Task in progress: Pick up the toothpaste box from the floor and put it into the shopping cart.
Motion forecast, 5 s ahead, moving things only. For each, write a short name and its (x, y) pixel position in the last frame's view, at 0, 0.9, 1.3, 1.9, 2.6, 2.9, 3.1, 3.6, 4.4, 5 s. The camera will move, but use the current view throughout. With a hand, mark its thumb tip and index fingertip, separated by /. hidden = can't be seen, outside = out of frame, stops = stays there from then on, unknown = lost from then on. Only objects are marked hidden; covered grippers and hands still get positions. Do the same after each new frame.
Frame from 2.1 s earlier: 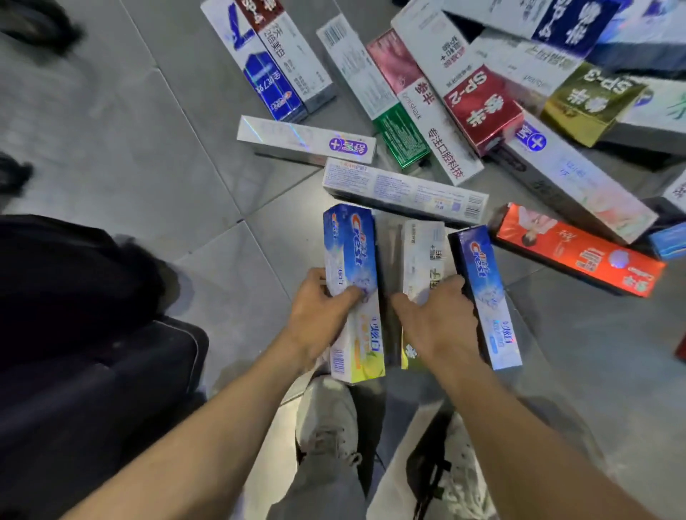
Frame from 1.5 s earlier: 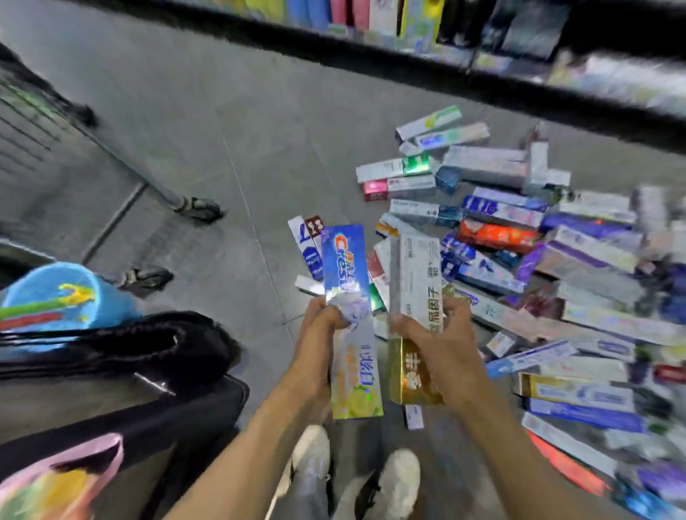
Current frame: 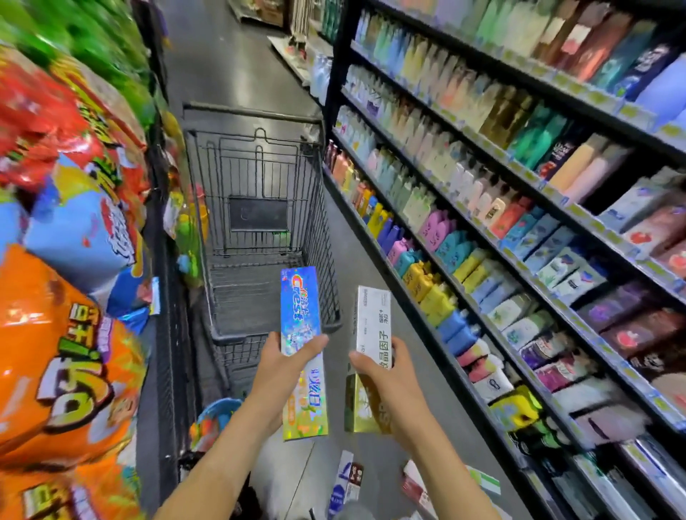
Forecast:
blue and yellow Crest toothpaste box: (303, 353) (254, 242) (251, 233) (253, 235) (226, 259) (224, 258) (222, 257) (225, 249) (262, 228) hidden
white and olive-gold SP-3 toothpaste box: (371, 359) (304, 229) (304, 233) (283, 234) (251, 262) (242, 262) (237, 266) (238, 263) (273, 228) hidden
left hand: (326, 340)/(310, 333) (268, 248)/(242, 241) (263, 238)/(239, 231) (258, 246)/(253, 240) (232, 271)/(220, 265) (227, 272)/(217, 264) (226, 271)/(216, 264) (231, 268)/(222, 257) (354, 267)/(358, 258) (486, 406)/(508, 404)
right hand: (349, 355)/(372, 335) (290, 238)/(298, 233) (290, 238)/(300, 238) (273, 240)/(283, 240) (244, 268)/(253, 264) (241, 266)/(245, 265) (238, 271)/(239, 269) (239, 265)/(240, 268) (404, 267)/(410, 273) (550, 515)/outside

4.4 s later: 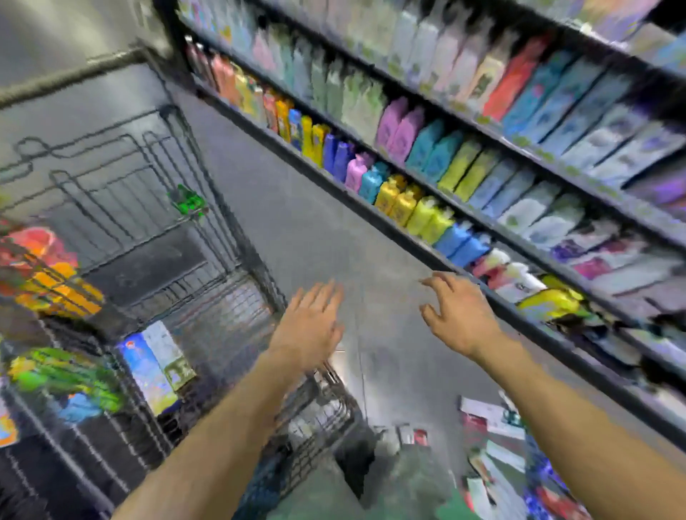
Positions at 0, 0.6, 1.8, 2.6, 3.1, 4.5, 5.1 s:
white and dark red SP-4 toothpaste box: hidden (442, 465) (442, 465) (442, 465) (437, 460) outside outside
dark blue and white Crest 7 toothpaste box: hidden (424, 465) (424, 465) (424, 465) (421, 465) outside (326, 440)
left hand: (338, 331)/(335, 299) (617, 460)/(638, 432) (530, 504)/outside (439, 469)/(448, 486) (429, 455)/(446, 468) outside outside
right hand: (420, 304)/(426, 289) outside outside (419, 480)/(412, 494) (432, 472)/(417, 481) outside (354, 450)/(283, 461)

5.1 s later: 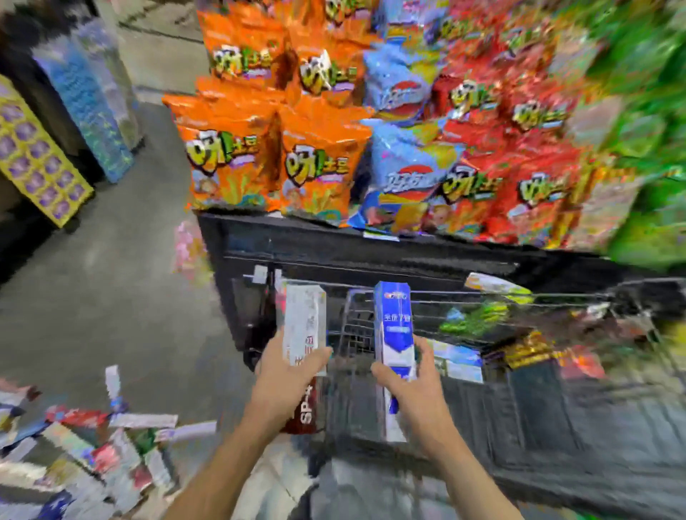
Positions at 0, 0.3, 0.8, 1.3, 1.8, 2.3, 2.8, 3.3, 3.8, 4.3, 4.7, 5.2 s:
white and dark red SP-4 toothpaste box: (304, 357) (435, 362) (492, 376) (463, 395) (459, 385) (455, 385) (455, 385) (455, 385) (455, 385) (455, 385) hidden hidden
dark blue and white Crest 7 toothpaste box: (397, 360) (539, 386) (583, 399) (544, 395) (538, 400) (488, 399) (463, 406) (458, 403) (448, 398) (448, 398) hidden hidden
left hand: (332, 351)/(318, 337) (456, 368)/(433, 350) (506, 389)/(489, 366) (466, 405)/(461, 385) (463, 394)/(463, 373) (424, 386)/(411, 370) (436, 392)/(421, 374) (440, 393)/(429, 372) (451, 367)/(437, 344) (398, 298)/(360, 263) outside outside
right hand: (371, 373)/(397, 341) (520, 391)/(542, 376) (572, 408)/(583, 391) (540, 406)/(547, 387) (534, 412)/(539, 392) (508, 421)/(492, 389) (476, 424)/(463, 399) (469, 417)/(459, 391) (469, 380)/(468, 359) (469, 294)/(432, 257) (150, 503)/(167, 398) outside

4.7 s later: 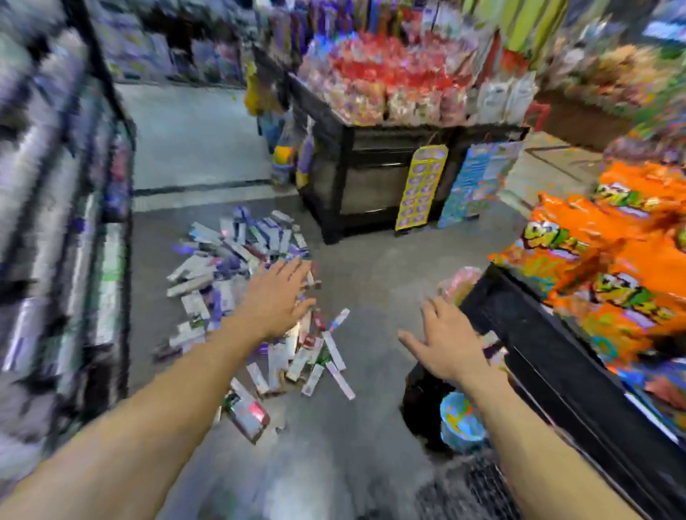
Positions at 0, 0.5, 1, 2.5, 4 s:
white and green SP-2 toothpaste box: (242, 416) (242, 416) (242, 416) (235, 409) (348, 239)
white and red SP-2 toothpaste box: (252, 405) (252, 405) (252, 405) (246, 402) (396, 270)
left hand: (316, 298)/(305, 263) (167, 350)/(151, 326) (220, 383)/(212, 371) (238, 404)/(233, 406) (367, 249)/(360, 237)
right hand: (396, 329)/(423, 311) (240, 326)/(260, 305) (249, 373)/(260, 365) (241, 414)/(249, 404) (373, 262)/(392, 260)

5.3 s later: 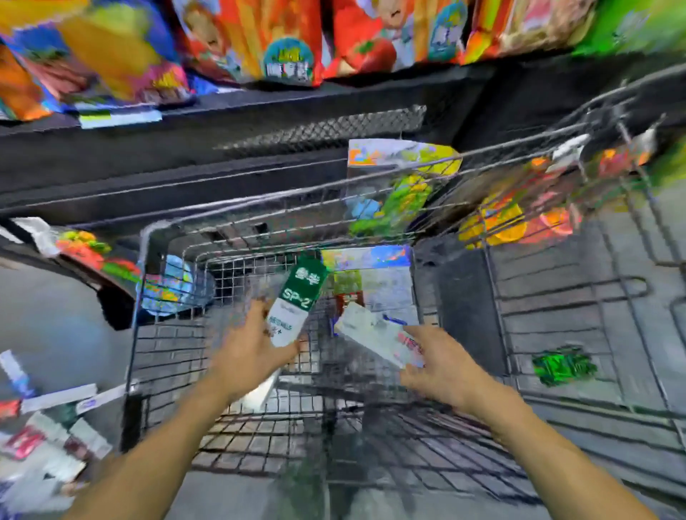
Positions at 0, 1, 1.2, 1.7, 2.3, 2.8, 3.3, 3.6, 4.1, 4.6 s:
white and green SP-2 toothpaste box: (284, 327) (347, 367) (378, 377) (395, 365) (389, 366) (384, 378) hidden hidden hidden hidden
white and red SP-2 toothpaste box: (388, 340) (369, 347) (373, 344) (373, 344) (373, 344) (373, 344) hidden hidden hidden hidden
left hand: (298, 344)/(278, 314) (337, 383)/(346, 340) (369, 391)/(379, 352) (373, 385)/(386, 346) (359, 386)/(375, 353) (334, 324)/(323, 283) outside unknown
right hand: (397, 376)/(397, 343) (392, 331)/(395, 314) (401, 314)/(407, 298) (408, 316)/(415, 292) (407, 320)/(412, 295) (380, 322)/(383, 284) outside unknown

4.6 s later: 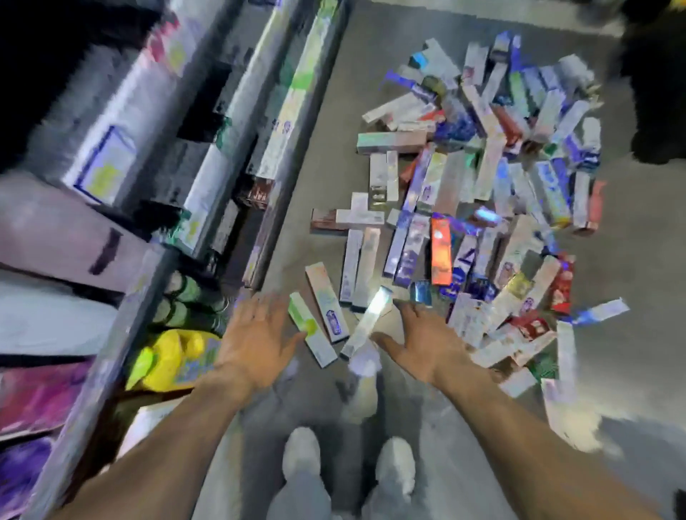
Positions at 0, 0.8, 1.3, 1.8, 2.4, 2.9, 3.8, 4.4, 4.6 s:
white toothpaste box with green stripe and lime picture: (312, 328) (312, 328) (312, 328) (314, 316) (378, 258) hidden hidden hidden hidden
white and pink tea toothpaste box: (327, 301) (327, 301) (326, 298) (372, 294) (491, 243) hidden hidden hidden hidden
left hand: (303, 328)/(273, 313) (295, 315)/(283, 291) (295, 322)/(276, 311) (325, 312)/(308, 311) (442, 258)/(411, 243) unknown
right hand: (374, 329)/(396, 295) (321, 313)/(334, 300) (320, 318)/(336, 305) (364, 322)/(380, 296) (449, 283)/(507, 223) unknown

